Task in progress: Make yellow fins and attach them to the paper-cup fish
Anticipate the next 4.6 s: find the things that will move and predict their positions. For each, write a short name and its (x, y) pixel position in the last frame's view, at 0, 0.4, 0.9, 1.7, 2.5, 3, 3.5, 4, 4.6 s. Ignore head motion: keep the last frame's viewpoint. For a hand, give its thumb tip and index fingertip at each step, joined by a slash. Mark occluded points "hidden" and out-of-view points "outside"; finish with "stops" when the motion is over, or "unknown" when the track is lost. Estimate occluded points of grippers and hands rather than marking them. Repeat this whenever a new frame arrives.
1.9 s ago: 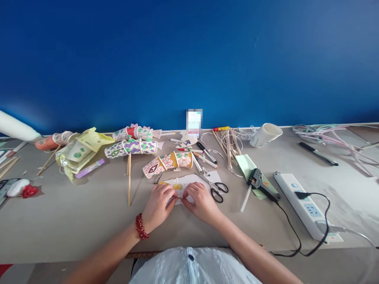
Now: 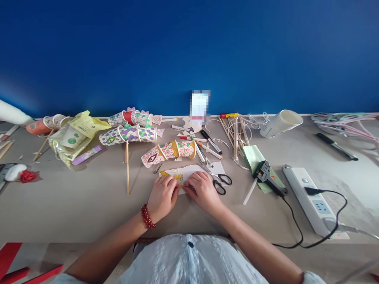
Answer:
small yellow paper fin: (178, 177) (178, 177) (178, 177) (178, 177) (179, 176) (185, 172) stops
left hand: (177, 187)/(177, 190) (177, 186)/(177, 189) (178, 186)/(178, 183) (182, 183)/(179, 188) (172, 183)/(172, 182) (182, 173)/(182, 176) (182, 173)/(183, 175) (181, 173)/(182, 176) (183, 176)/(183, 179)
right hand: (185, 186)/(186, 188) (186, 186)/(189, 186) (185, 186)/(188, 182) (189, 184)/(191, 187) (182, 178)/(182, 176) (190, 174)/(188, 173) (191, 174)/(189, 175) (190, 174)/(188, 176) (191, 176)/(188, 179)

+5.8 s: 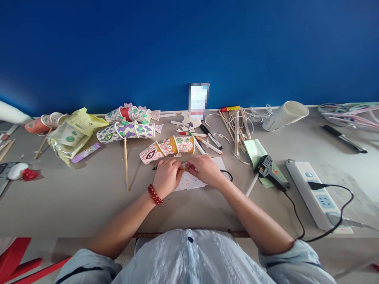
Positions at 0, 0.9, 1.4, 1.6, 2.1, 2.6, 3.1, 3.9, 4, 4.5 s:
yellow paper tail fin: (165, 172) (165, 172) (165, 172) (165, 172) (165, 172) (165, 172) (165, 172) (166, 174) (167, 177) (183, 172)
small yellow paper fin: (184, 166) (185, 165) (185, 168) (186, 169) (187, 170) (188, 170) (190, 173) hidden hidden hidden
left hand: (181, 169)/(181, 171) (181, 169)/(180, 171) (181, 168)/(181, 172) (183, 169)/(181, 172) (184, 170)/(183, 168) (185, 169)/(183, 173) (163, 167)/(166, 169) (163, 172)/(165, 170) (165, 172)/(166, 172) (177, 168)/(178, 168)
right hand: (188, 168)/(189, 169) (189, 168)/(190, 168) (190, 169)/(190, 170) (190, 172)/(192, 173) (189, 172)/(195, 176) (190, 171)/(196, 175) (195, 170)/(193, 173) (188, 173)/(186, 175) (186, 174)/(183, 175) (185, 169)/(191, 170)

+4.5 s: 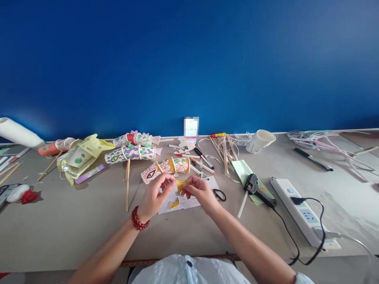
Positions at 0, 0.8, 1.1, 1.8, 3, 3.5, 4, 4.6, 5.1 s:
black-handled scissors: (217, 193) (217, 193) (217, 193) (212, 193) (203, 208) (205, 208) (215, 203) (209, 197) (213, 200)
yellow paper tail fin: (181, 186) (185, 185) (185, 185) (183, 191) (187, 189) (190, 188) (190, 189) (183, 193) (187, 196)
left hand: (175, 184)/(176, 184) (181, 188)/(181, 193) (180, 190)/(180, 193) (184, 190)/(184, 186) (187, 186)/(185, 189) (192, 186)/(189, 188) (192, 187)/(189, 190) (182, 193)/(183, 192) (186, 195)/(187, 193)
right hand: (182, 185)/(187, 187) (186, 184)/(191, 188) (185, 184)/(191, 189) (219, 200)/(220, 198) (205, 221)/(205, 220) (203, 216)/(207, 220) (214, 210)/(222, 213) (211, 205)/(213, 203) (192, 192)/(194, 195)

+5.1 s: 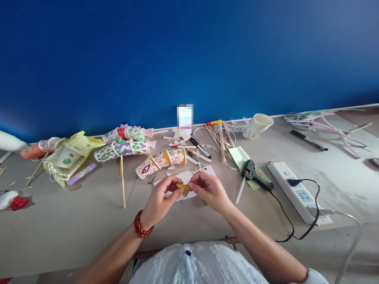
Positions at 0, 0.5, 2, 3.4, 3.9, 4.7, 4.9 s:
black hot glue gun: (253, 174) (253, 174) (253, 174) (257, 170) (255, 172) (245, 170) (215, 180)
yellow paper tail fin: (184, 189) (184, 189) (194, 177) (189, 186) (184, 186) (183, 181) (174, 180)
left hand: (182, 188)/(183, 186) (181, 185)/(183, 189) (180, 192)/(179, 198) (187, 183)/(189, 188) (182, 183)/(183, 187) (182, 181)/(179, 182) (175, 179)/(173, 180)
right hand: (189, 184)/(191, 187) (186, 186)/(190, 189) (194, 176)/(198, 180) (249, 175)/(248, 167) (256, 179)/(257, 174) (242, 177)/(232, 178) (207, 187)/(206, 190)

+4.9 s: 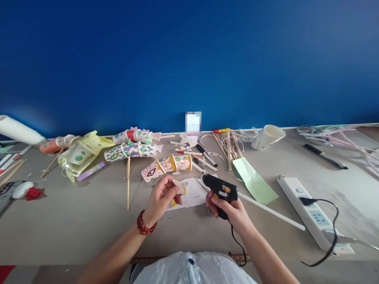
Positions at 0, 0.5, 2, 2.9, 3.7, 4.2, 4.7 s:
black hot glue gun: (221, 191) (205, 200) (203, 201) (202, 203) (257, 179) (255, 167) (255, 165)
right hand: (212, 197)/(210, 199) (201, 205)/(200, 204) (202, 208)/(204, 211) (200, 209)/(202, 212) (254, 186)/(258, 185) (261, 175)/(264, 170) (265, 170)/(262, 166)

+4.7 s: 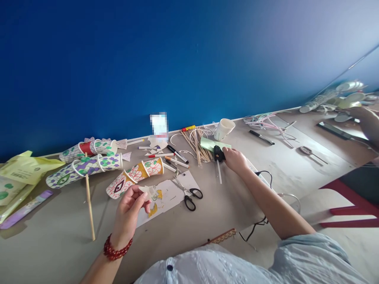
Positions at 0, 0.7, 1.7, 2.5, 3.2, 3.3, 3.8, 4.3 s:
black hot glue gun: (219, 155) (225, 175) (229, 181) stops
orange and pink paper-cup fish: (135, 175) (135, 175) (135, 175) (135, 175) (141, 178) (140, 183) (144, 196) (144, 198)
yellow paper tail fin: (146, 192) (147, 194) (151, 196) (174, 181) (185, 174) (185, 174) (176, 179) (176, 178)
left hand: (147, 192)/(143, 196) (147, 193)/(143, 198) (152, 197)/(150, 200) (150, 188)/(152, 186) (146, 185)/(147, 164) (144, 192)/(145, 168) (144, 208)/(147, 177) (146, 209)/(148, 179)
right hand: (227, 157)/(224, 154) (232, 183)/(230, 177) (160, 205)/(156, 203) (174, 184)/(173, 187) (182, 176)/(189, 181) (179, 177)/(187, 181) (172, 181)/(180, 184) (172, 180)/(179, 183)

